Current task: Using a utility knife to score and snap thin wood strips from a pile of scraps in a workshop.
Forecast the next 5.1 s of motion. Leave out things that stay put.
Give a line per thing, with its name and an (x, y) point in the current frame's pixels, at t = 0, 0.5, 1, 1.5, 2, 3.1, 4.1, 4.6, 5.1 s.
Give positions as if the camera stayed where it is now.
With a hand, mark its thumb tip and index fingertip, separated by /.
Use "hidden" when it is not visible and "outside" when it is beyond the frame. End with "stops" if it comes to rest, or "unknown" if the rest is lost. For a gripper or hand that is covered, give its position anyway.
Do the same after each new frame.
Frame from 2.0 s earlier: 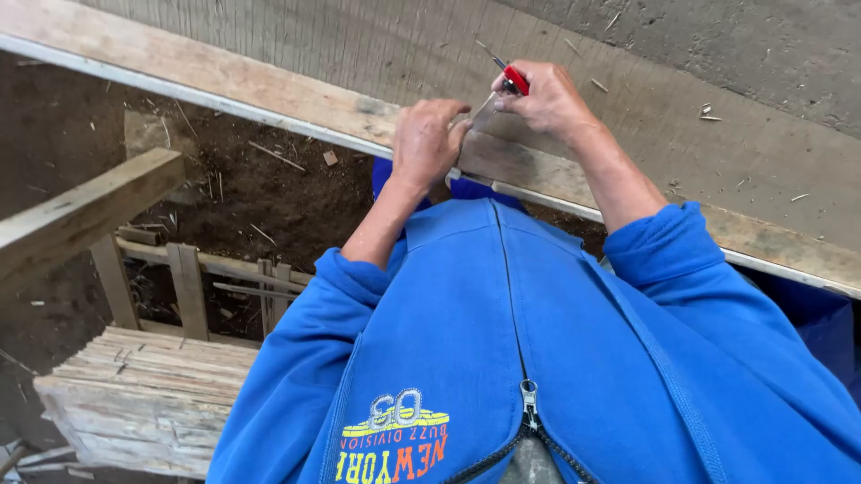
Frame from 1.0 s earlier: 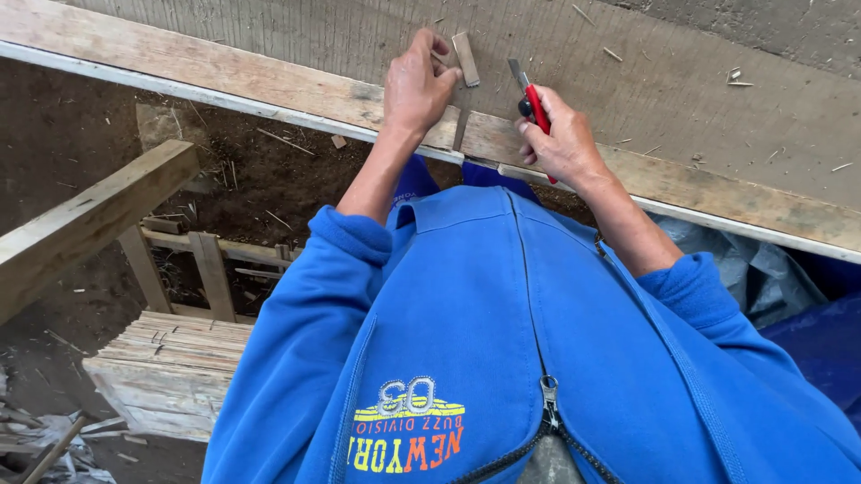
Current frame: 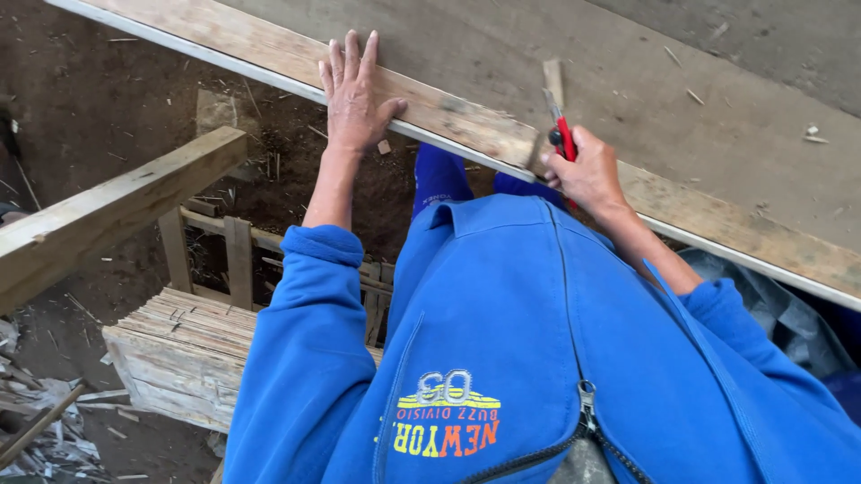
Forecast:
red utility knife: (564, 136) (542, 141) (539, 141) (541, 141) (550, 153) (533, 152) (551, 148) stops
left hand: (402, 102)/(371, 34) (291, 27)/outside (258, 24)/outside (237, 15)/outside outside (318, 77)/(335, 35) outside outside outside
right hand: (545, 155)/(553, 150) (522, 149)/(542, 138) (521, 148)/(546, 150) (523, 149)/(542, 147) (526, 158)/(541, 164) (504, 149)/(532, 155) (524, 146)/(532, 148) (527, 152)/(537, 152) (517, 149)/(535, 155)

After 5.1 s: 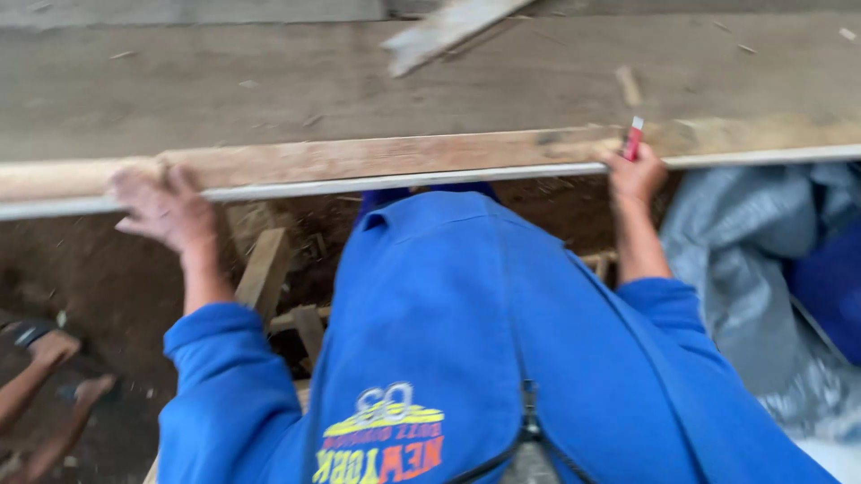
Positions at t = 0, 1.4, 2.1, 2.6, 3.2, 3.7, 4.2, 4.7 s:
red utility knife: (632, 141) (648, 79) (633, 71) (613, 84) (594, 83) (590, 77) (591, 92) (631, 129)
small flat wood piece: (628, 86) (623, 86) (602, 77) (579, 67) (579, 69) (577, 64) (582, 67) (583, 68)
left hand: (177, 171)/(128, 173) (578, 162)/(600, 144) (581, 105)/(589, 93) (565, 61)/(550, 75) (567, 53)/(564, 71) (567, 53)/(566, 65) (564, 60)/(569, 71) (566, 58)/(564, 77)
right hand: (600, 151)/(617, 149) (622, 84)/(636, 92) (600, 91)/(608, 85) (597, 97)/(608, 67) (583, 104)/(590, 70) (580, 102)/(593, 66) (598, 116)/(598, 111) (626, 152)/(638, 142)

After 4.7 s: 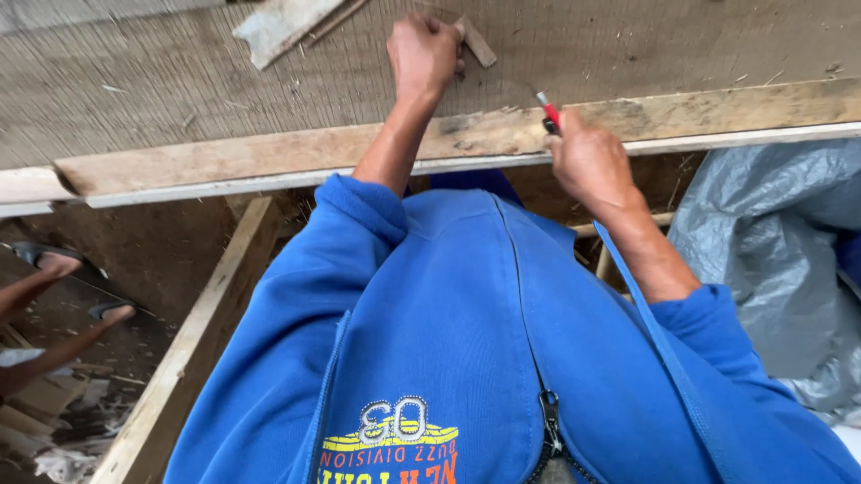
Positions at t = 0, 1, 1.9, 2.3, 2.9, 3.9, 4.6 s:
red utility knife: (550, 114) (532, 46) (532, 46) (532, 46) (532, 46) (532, 46) (511, 27)
small flat wood piece: (476, 42) (470, 50) hidden hidden hidden hidden (479, 93)
thin wood sliver: hidden hidden (508, 99) (567, 104) (550, 127) (550, 124) (589, 64)
left hand: (459, 28)/(451, 56) (467, 54)/(463, 27) (513, 81)/(510, 85) (534, 141)/(550, 116) (520, 151)/(532, 133) (522, 147)/(529, 133) (463, 97)/(465, 58)
right hand: (549, 140)/(566, 127) (484, 66)/(489, 64) (522, 98)/(525, 64) (577, 98)/(574, 90) (555, 114)/(563, 115) (564, 111)/(556, 108) (525, 42)/(517, 32)

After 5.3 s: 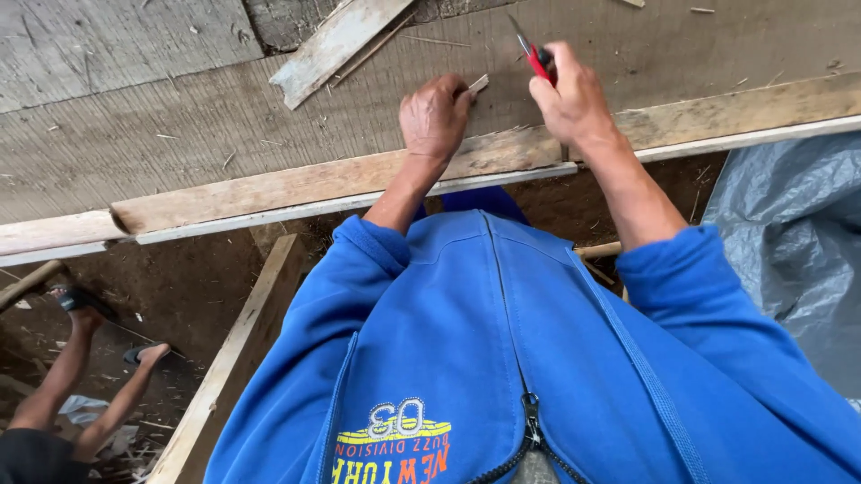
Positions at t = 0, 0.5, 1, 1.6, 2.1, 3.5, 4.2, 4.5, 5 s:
red utility knife: (537, 60) (508, 99) (497, 98) (494, 102) (499, 109) (510, 124) (536, 37) (515, 92) (488, 112)
small flat wood piece: (476, 86) (473, 82) (470, 81) (471, 80) (475, 85) (477, 83) (481, 87) (490, 104) (468, 134)
left hand: (470, 95)/(462, 101) (472, 83)/(461, 90) (469, 82)/(456, 89) (468, 80)/(455, 89) (469, 83)/(456, 90) (463, 86)/(454, 85) (472, 95)/(466, 94) (483, 113)/(479, 113) (465, 138)/(467, 139)
right hand: (535, 75)/(539, 71) (522, 121)/(514, 85) (532, 124)/(505, 82) (520, 127)/(512, 101) (524, 137)/(518, 112) (532, 152)/(526, 136) (525, 58)/(534, 51) (499, 103)/(502, 105) (472, 122)/(483, 129)

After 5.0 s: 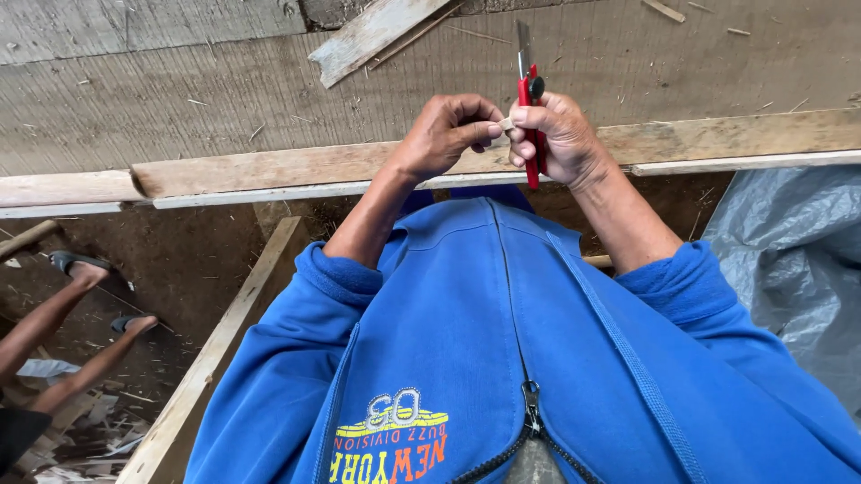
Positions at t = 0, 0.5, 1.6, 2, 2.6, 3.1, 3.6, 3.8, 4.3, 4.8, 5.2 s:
red utility knife: (529, 105) (533, 83) (502, 97) (492, 97) (574, 49) (620, 53) stops
small flat wood piece: (504, 125) (495, 101) (472, 72) (469, 73) (466, 84) (530, 105) (596, 134) (596, 133) (590, 151) stops
left hand: (503, 128)/(504, 129) (488, 106)/(491, 110) (474, 70)/(460, 88) (471, 68)/(457, 91) (470, 82)/(460, 100) (523, 112)/(527, 111) (524, 165)/(545, 138) (522, 165)/(543, 139) (521, 164)/(542, 138) (522, 164)/(540, 138) (511, 166)/(543, 147)
right hand: (511, 114)/(521, 121) (505, 97)/(504, 93) (505, 119)/(506, 79) (520, 123)/(502, 81) (571, 61)/(579, 35) (538, 98)/(538, 92) (603, 116)/(603, 116) (604, 113)/(602, 115) (588, 136)/(591, 134) (590, 152)/(592, 133) (603, 148)/(600, 145)

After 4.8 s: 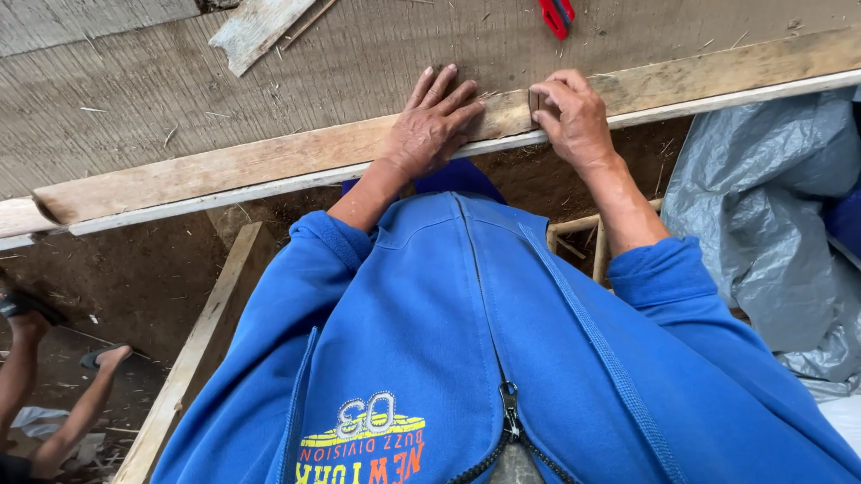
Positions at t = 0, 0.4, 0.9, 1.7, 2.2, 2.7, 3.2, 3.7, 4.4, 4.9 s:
small flat wood piece: (534, 108) (532, 107) (534, 108) (534, 103) hidden hidden hidden hidden (558, 103) (558, 103)
left hand: (468, 135)/(482, 103) (457, 138)/(487, 114) (455, 137)/(490, 102) (464, 136)/(494, 107) (294, 127)/(234, 97) (125, 172)/(46, 172) (40, 204)/outside (11, 204)/outside (137, 177)/(85, 137) (410, 156)/(421, 122)
right hand: (536, 112)/(535, 91) (547, 106)/(544, 103) (544, 100)/(546, 99) (525, 116)/(546, 104) (538, 106)/(555, 88) (548, 100)/(567, 81) (556, 98)/(564, 89) (582, 90)/(577, 75) (567, 113)/(581, 95) (573, 105)/(575, 84)

